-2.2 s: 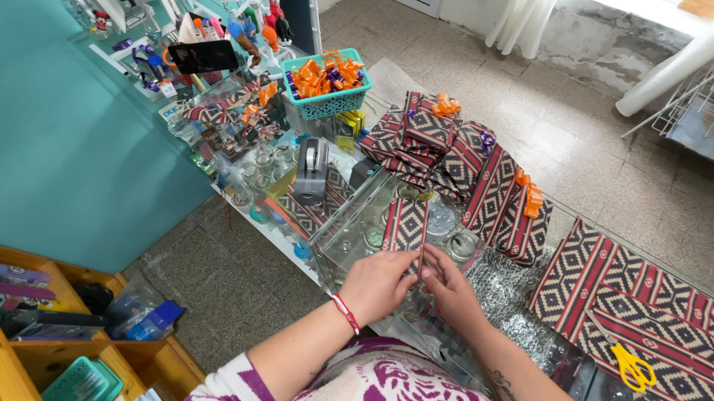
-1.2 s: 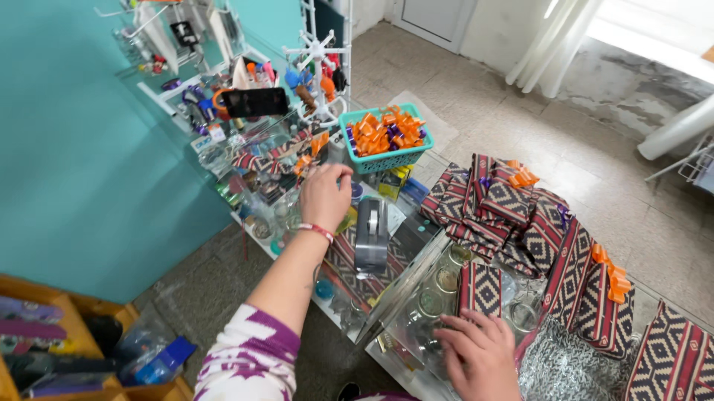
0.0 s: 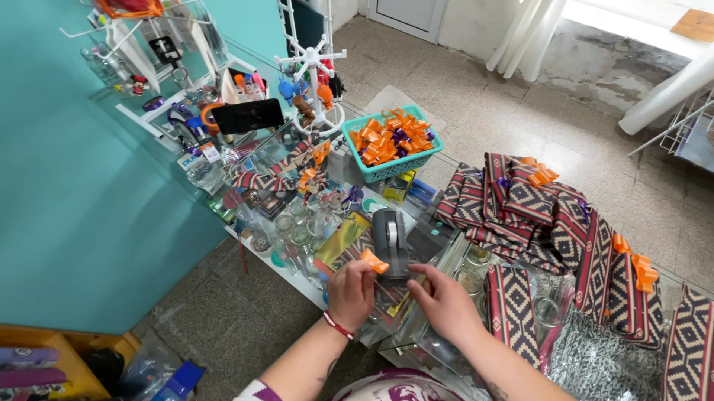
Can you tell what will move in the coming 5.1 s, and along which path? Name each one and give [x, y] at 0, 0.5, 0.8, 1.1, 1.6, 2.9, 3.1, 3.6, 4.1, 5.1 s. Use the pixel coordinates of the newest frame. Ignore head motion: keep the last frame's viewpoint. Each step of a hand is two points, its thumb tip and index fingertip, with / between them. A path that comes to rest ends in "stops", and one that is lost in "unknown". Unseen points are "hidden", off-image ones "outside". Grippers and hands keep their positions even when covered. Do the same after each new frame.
orange ribbon bow: [374, 262] [377, 264] [377, 264] [378, 264] [378, 264] [525, 312] stops
piece of clear tape: hidden [397, 264] [397, 280] [396, 283] [386, 298] [540, 352] [573, 364] [589, 377] [588, 385] hidden
left hand: [369, 273]/[366, 269] [374, 277]/[370, 276] [372, 275]/[371, 270] [373, 273]/[372, 271] [374, 274]/[374, 271] [530, 340]/[529, 337] [566, 354]/[561, 348] [626, 398]/[611, 395] [572, 366]/[575, 362] outside
right hand: [409, 285]/[406, 272] [399, 265]/[398, 269] [399, 288]/[400, 299] [399, 289]/[399, 300] [385, 294]/[389, 303] [584, 373]/[570, 357] [585, 378]/[571, 365] [584, 372]/[563, 355] [597, 393]/[609, 383] [595, 390]/[553, 360]

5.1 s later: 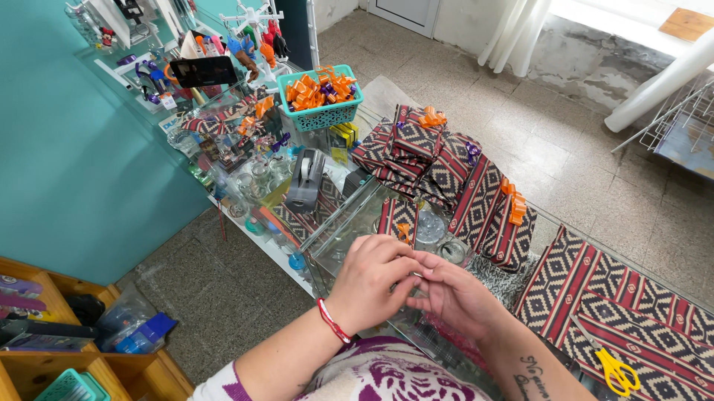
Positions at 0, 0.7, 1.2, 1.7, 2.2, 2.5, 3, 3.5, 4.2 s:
orange ribbon bow: [404, 232] [404, 232] [406, 230] [401, 244] [399, 252] [391, 227] [406, 222] [404, 222] [414, 226]
piece of clear tape: hidden [390, 247] [383, 234] [384, 239] hidden hidden hidden hidden hidden
left hand: [416, 276]/[419, 273] [389, 251]/[387, 247] [376, 239]/[378, 231] [375, 245]/[382, 234] [394, 253]/[394, 247] [390, 230]/[392, 231] [400, 211]/[397, 216] [399, 217]/[386, 207] [401, 269]/[386, 215]
right hand: [420, 271]/[399, 254] [420, 255]/[417, 241] [406, 237]/[411, 237] [410, 246]/[404, 245] [407, 249]/[402, 250] [404, 260]/[399, 256] [396, 278]/[391, 263] [397, 278]/[391, 264] [399, 280]/[398, 265]

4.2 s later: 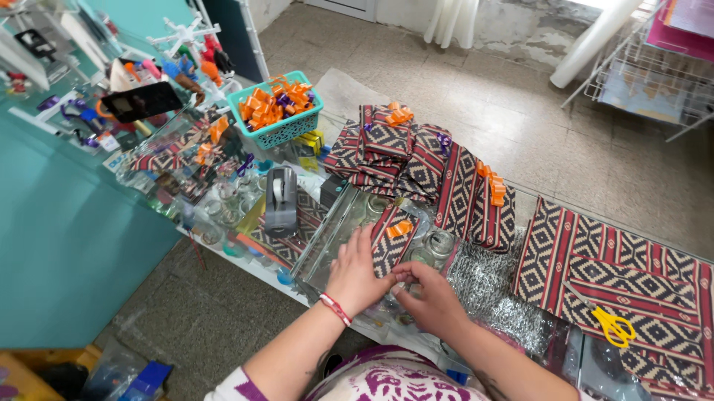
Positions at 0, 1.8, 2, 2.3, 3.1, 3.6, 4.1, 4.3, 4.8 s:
oblong gift wrapped in patterned paper: [389, 241] [475, 180] stops
orange ribbon bow: [399, 228] [495, 163] stops
yellow-handled scissors: [607, 321] [607, 321] [607, 321] [607, 321] [595, 273] [588, 276] stops
small piece of patterned wrapping paper: [630, 297] [630, 297] [630, 297] [630, 297] outside [625, 312] [505, 311] [486, 305] [505, 313]
left hand: [396, 276]/[370, 224] [526, 245]/[546, 209] [569, 301]/[588, 288] [586, 322]/[599, 305] [590, 290]/[586, 285] [586, 269]/[583, 274] [465, 290]/[467, 263] [457, 281]/[455, 245] [503, 301]/[518, 274]

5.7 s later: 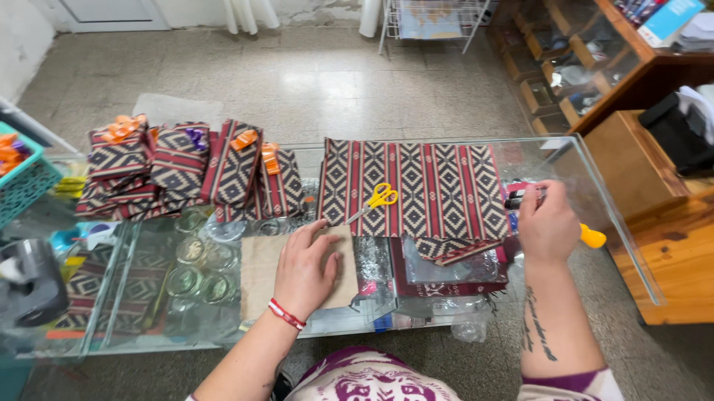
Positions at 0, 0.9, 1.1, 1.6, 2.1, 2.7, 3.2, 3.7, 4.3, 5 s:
small piece of patterned wrapping paper: [298, 275] [298, 275] [298, 275] [283, 275] [277, 279] [268, 280] [263, 283] [257, 285] [247, 273] [252, 270]
pair of black lipstick tubes: [521, 198] [299, 275] [289, 266] [274, 266] [277, 274] [280, 285] [272, 292] [266, 296] hidden hidden
left hand: [334, 255]/[339, 241] [305, 283]/[290, 274] [300, 279]/[283, 269] [280, 275]/[265, 269] [277, 282]/[273, 271] [279, 296]/[274, 283] [275, 303]/[268, 284] [281, 341]/[273, 338] [249, 305]/[249, 303] [241, 295]/[242, 294]
right hand: [529, 189]/[539, 191] [316, 260]/[306, 244] [341, 276]/[324, 269] [317, 298]/[307, 289] [331, 301]/[306, 295] [307, 315]/[294, 300] [305, 322]/[308, 319] [302, 317]/[301, 306] [283, 287]/[283, 280] [273, 270]/[266, 261]

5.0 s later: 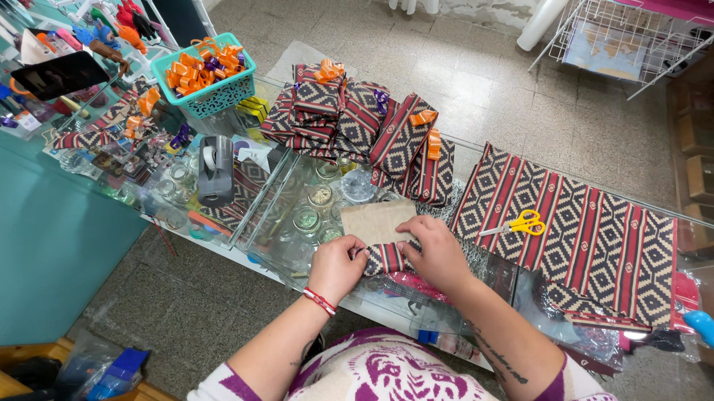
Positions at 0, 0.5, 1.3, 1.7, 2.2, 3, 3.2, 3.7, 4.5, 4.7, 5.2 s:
small piece of patterned wrapping paper: [382, 236] [383, 236] [383, 237] [385, 239] [384, 240] [388, 241] [389, 240] [393, 242] [400, 240] stops
left hand: [364, 254]/[364, 253] [362, 251]/[362, 251] [380, 272]/[382, 252] [382, 277]/[384, 255] [381, 276]/[381, 255] [382, 274]/[383, 256] [383, 274]/[383, 256] [374, 271]/[379, 253] [375, 263]/[385, 248] [376, 262]/[385, 250] [380, 269]/[394, 244]
right hand: [401, 245]/[398, 235] [390, 263]/[386, 250] [392, 268]/[390, 249] [390, 273]/[391, 253] [392, 275]/[392, 253] [406, 279]/[418, 256] [398, 281]/[398, 252] [398, 285]/[415, 268] [402, 268]/[403, 266] [404, 266]/[405, 266] [405, 261]/[403, 251]

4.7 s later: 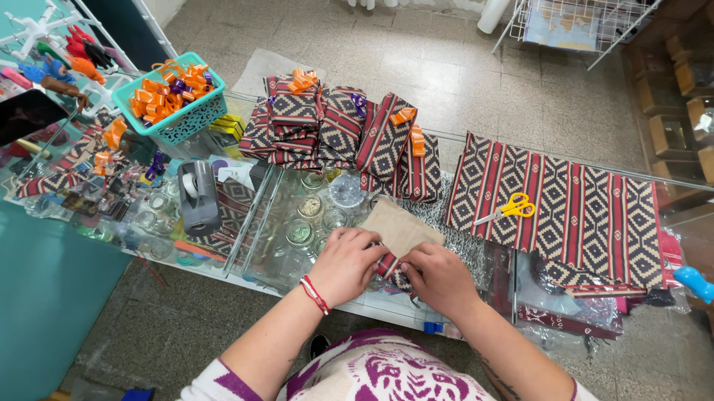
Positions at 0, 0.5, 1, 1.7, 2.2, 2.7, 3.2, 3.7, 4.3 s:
small piece of patterned wrapping paper: [398, 241] [398, 239] [400, 239] [401, 245] [380, 247] [392, 250] [382, 247] [377, 248] [375, 245]
left hand: [377, 267]/[383, 253] [381, 273]/[392, 246] [391, 283]/[401, 252] [405, 290]/[399, 255] [402, 291]/[395, 256] [382, 293]/[387, 258] [401, 307]/[397, 260] [403, 305]/[395, 257] [407, 286]/[392, 238]
right hand: [404, 266]/[405, 266] [405, 261]/[401, 252] [404, 264]/[406, 252] [428, 248]/[434, 222] [405, 272]/[398, 240] [424, 262]/[421, 232] [410, 251]/[403, 223] [402, 263]/[382, 240] [390, 269]/[380, 243]

